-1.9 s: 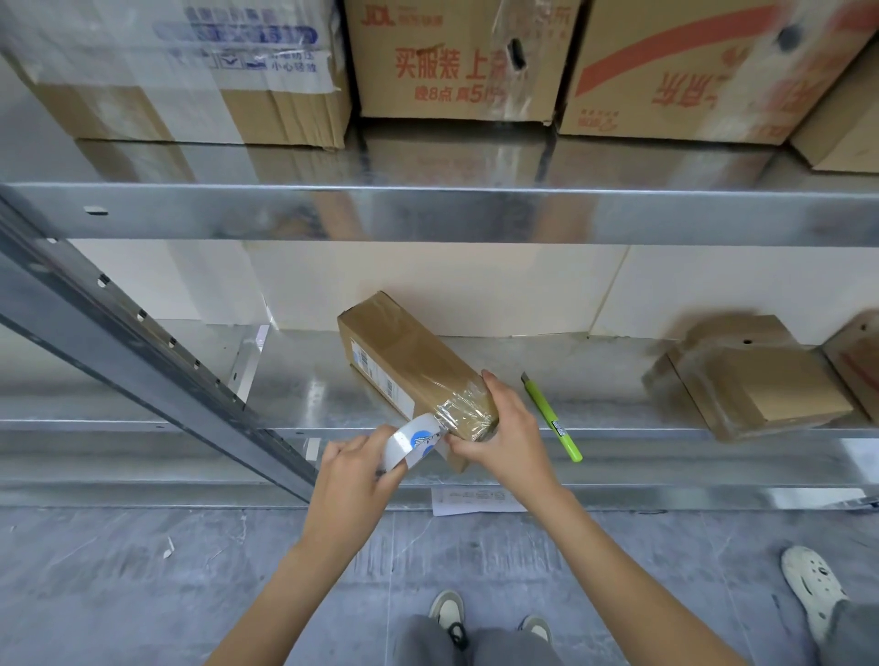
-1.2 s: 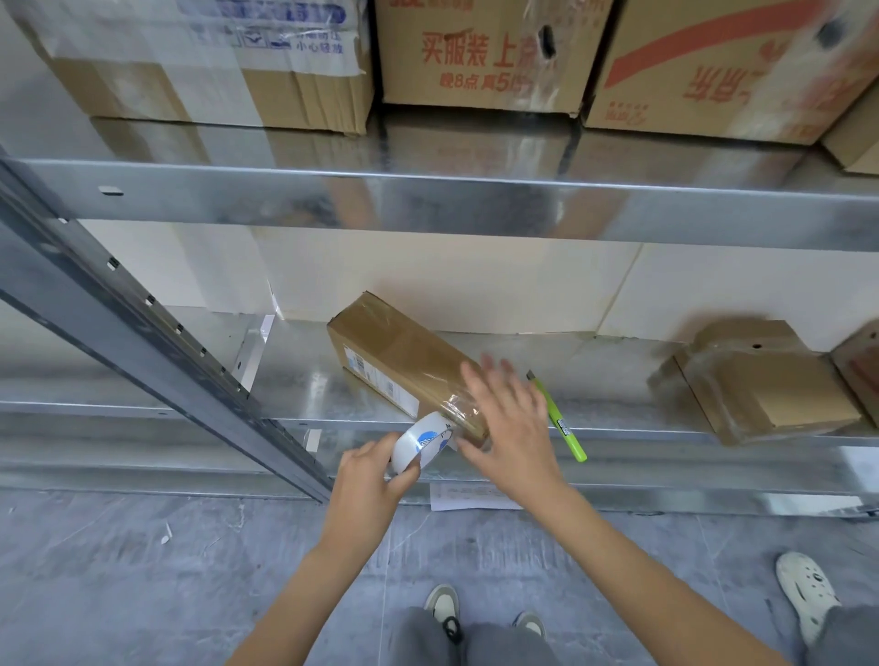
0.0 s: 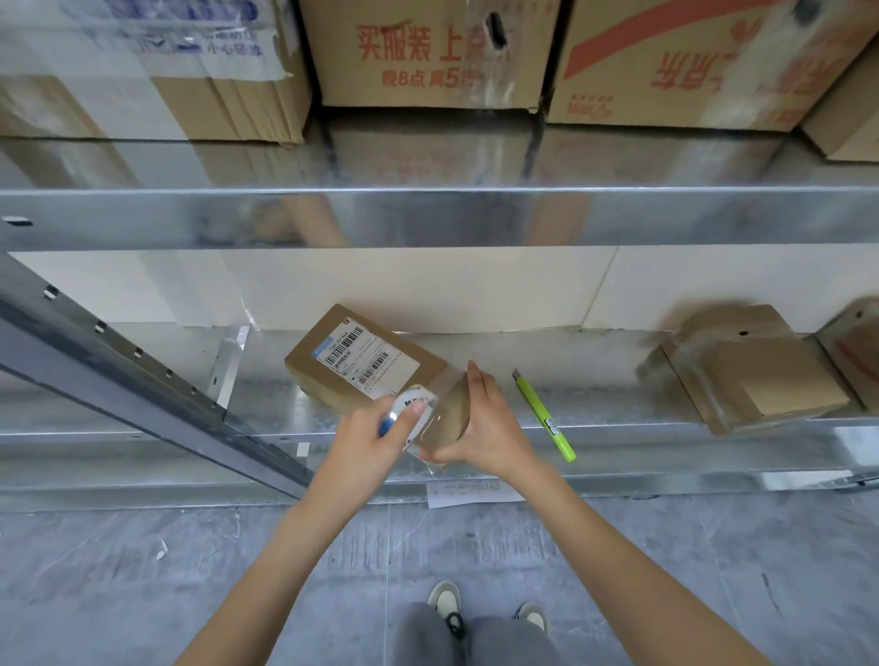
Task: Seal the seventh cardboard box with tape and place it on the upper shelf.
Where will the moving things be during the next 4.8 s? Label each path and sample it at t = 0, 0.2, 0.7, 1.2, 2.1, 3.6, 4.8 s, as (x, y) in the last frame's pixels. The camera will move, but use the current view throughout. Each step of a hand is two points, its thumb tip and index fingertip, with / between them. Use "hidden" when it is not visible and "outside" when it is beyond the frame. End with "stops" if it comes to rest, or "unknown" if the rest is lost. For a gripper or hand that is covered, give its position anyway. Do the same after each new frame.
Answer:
long cardboard box with shipping label: (378, 375) (378, 375) (378, 377) (382, 374) (371, 360) (389, 358) (392, 360)
roll of clear tape: (408, 412) (401, 425) (396, 460) (396, 458) (435, 357) (427, 414) (413, 430)
left hand: (419, 397)/(420, 424) (418, 410)/(413, 433) (410, 450)/(389, 397) (411, 449)/(395, 403) (448, 345)/(435, 390) (432, 411)/(424, 360) (430, 419)/(433, 412)
right hand: (415, 453)/(471, 361) (414, 454)/(470, 360) (414, 455)/(470, 356) (431, 464)/(413, 416) (461, 381)/(475, 353) (459, 368)/(465, 330) (445, 414)/(455, 344)

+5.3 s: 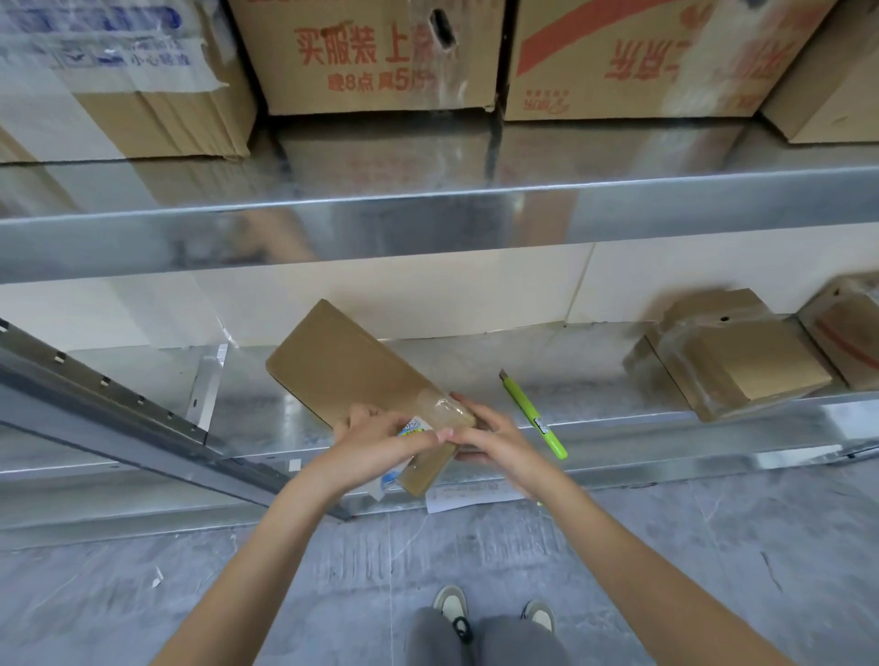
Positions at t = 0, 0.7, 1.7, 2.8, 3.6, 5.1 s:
long cardboard box with shipping label: (368, 389) (354, 391) (365, 388) (360, 391) (346, 391) (335, 434)
roll of clear tape: (398, 453) (400, 427) (402, 413) (396, 418) (387, 424) (389, 451)
green utility knife: (534, 416) (534, 416) (509, 369) (464, 401) (519, 393) (519, 393)
left hand: (444, 430)/(429, 444) (435, 384)/(424, 412) (424, 382)/(420, 405) (415, 380)/(416, 407) (405, 382)/(412, 405) (409, 419)/(410, 393)
right hand: (441, 433)/(444, 399) (433, 409)/(417, 375) (509, 379)/(499, 381) (466, 391)/(442, 393) (412, 423)/(422, 370) (405, 391)/(402, 389)

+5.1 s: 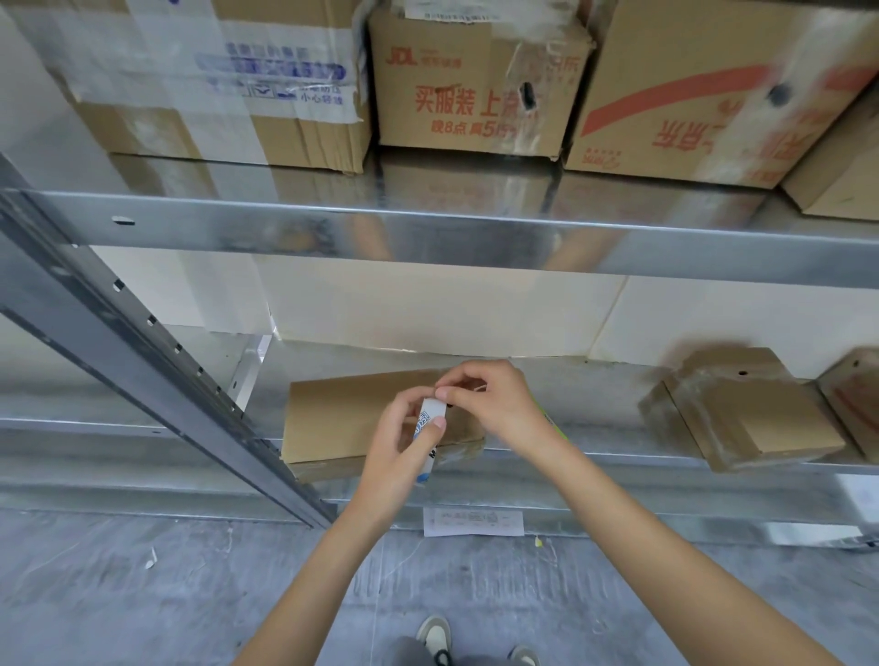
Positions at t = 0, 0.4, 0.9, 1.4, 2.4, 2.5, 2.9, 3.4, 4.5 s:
long cardboard box with shipping label: (376, 423) (376, 423) (376, 423) (376, 423) (384, 417) (382, 418) (381, 418) (380, 415) (388, 391)
roll of clear tape: (429, 434) (431, 407) (423, 403) (405, 398) (605, 407) (595, 410) stops
left hand: (440, 417)/(443, 394) (443, 420)/(441, 386) (441, 420)/(453, 400) (435, 418)/(443, 416) (400, 417)/(385, 381) (392, 418)/(385, 382) (390, 416)/(384, 385) (405, 426)/(387, 383) (368, 367)/(347, 343)
right hand: (437, 393)/(435, 390) (443, 386)/(440, 389) (441, 390)/(444, 399) (430, 396)/(464, 383) (549, 396)/(573, 384) (491, 364)/(505, 343) (419, 424)/(436, 381) (434, 465)/(445, 390) (413, 404)/(445, 357)

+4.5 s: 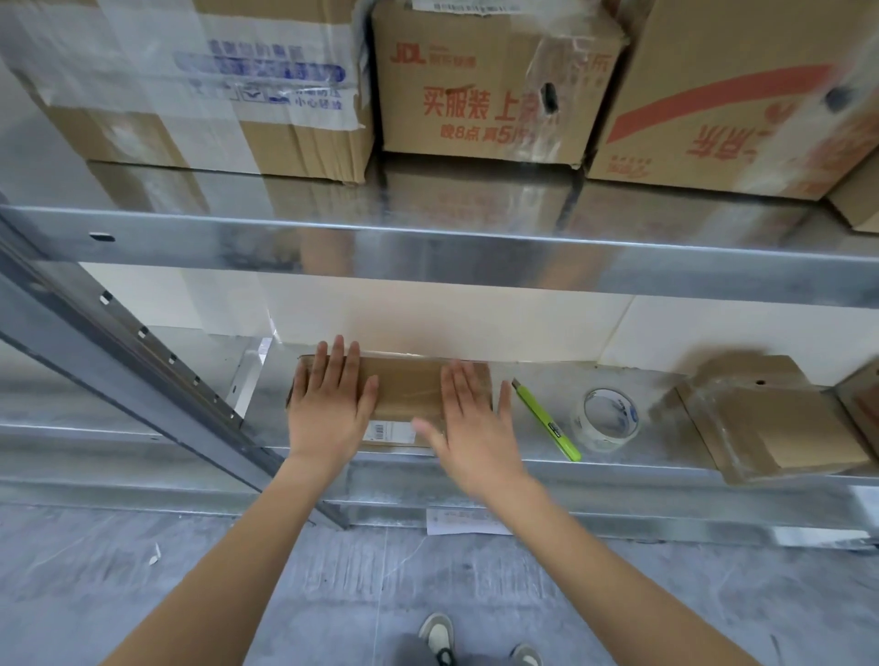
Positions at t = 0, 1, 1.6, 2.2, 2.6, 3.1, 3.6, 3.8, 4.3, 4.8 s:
long cardboard box with shipping label: (391, 402) (407, 409) (410, 411) (412, 417) (407, 405) (413, 406) (427, 432) (468, 464) (781, 601) hidden
left hand: (371, 377)/(348, 349) (398, 416)/(386, 378) (406, 415)/(390, 377) (389, 385)/(346, 365) (381, 361)/(340, 335) (383, 361)/(339, 328) (325, 408)/(338, 408) (349, 440)/(346, 434) (546, 516)/(529, 461) unknown
right hand: (418, 416)/(451, 366) (454, 366)/(477, 341) (440, 482)/(457, 423) (492, 381)/(494, 390) (433, 367)/(462, 333) (456, 413)/(477, 375) (507, 420)/(517, 410) (572, 465)/(573, 441) outside unknown

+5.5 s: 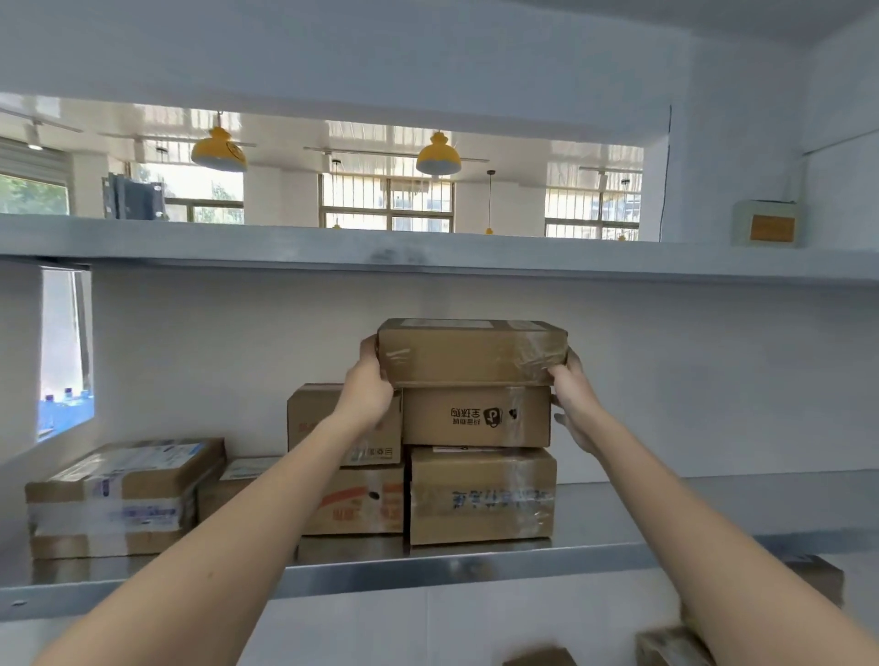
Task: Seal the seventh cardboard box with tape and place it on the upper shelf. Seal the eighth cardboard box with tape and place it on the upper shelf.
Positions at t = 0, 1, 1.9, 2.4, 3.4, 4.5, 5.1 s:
small square cardboard box with a hole: (541, 658) (541, 658) outside outside outside stops
left hand: (372, 376)/(380, 342) outside outside outside outside outside outside
right hand: (549, 352)/(554, 340) (645, 655)/(647, 651) outside outside outside outside outside

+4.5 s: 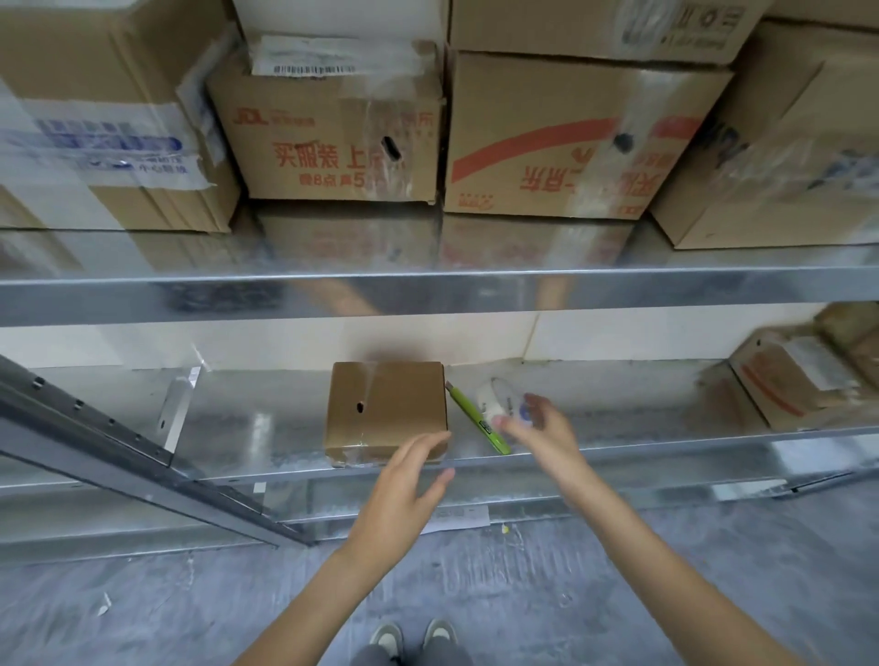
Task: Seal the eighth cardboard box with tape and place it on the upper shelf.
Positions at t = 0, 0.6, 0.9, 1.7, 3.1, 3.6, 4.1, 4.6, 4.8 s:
roll of clear tape: (510, 408) (430, 478) (418, 496) (376, 498) (355, 490) (357, 475) (346, 487) (338, 485) (339, 480)
small square cardboard box with a hole: (386, 411) (386, 411) (386, 411) (386, 411) (386, 411) (386, 411) (388, 418) (390, 432) (392, 429)
left hand: (455, 468)/(456, 432) (443, 502)/(435, 501) (428, 504)/(436, 503) (383, 510)/(374, 557) (350, 442)/(340, 424) (353, 428)/(364, 433) (352, 439)/(362, 452) (346, 441)/(359, 452) (343, 435)/(353, 452)
right hand: (490, 416)/(515, 406) (437, 485)/(435, 466) (444, 466)/(437, 467) (429, 430)/(426, 436) (370, 343)/(374, 358) (372, 354)/(373, 369) (382, 371)/(381, 373) (391, 378)/(390, 382) (391, 376)/(394, 394)

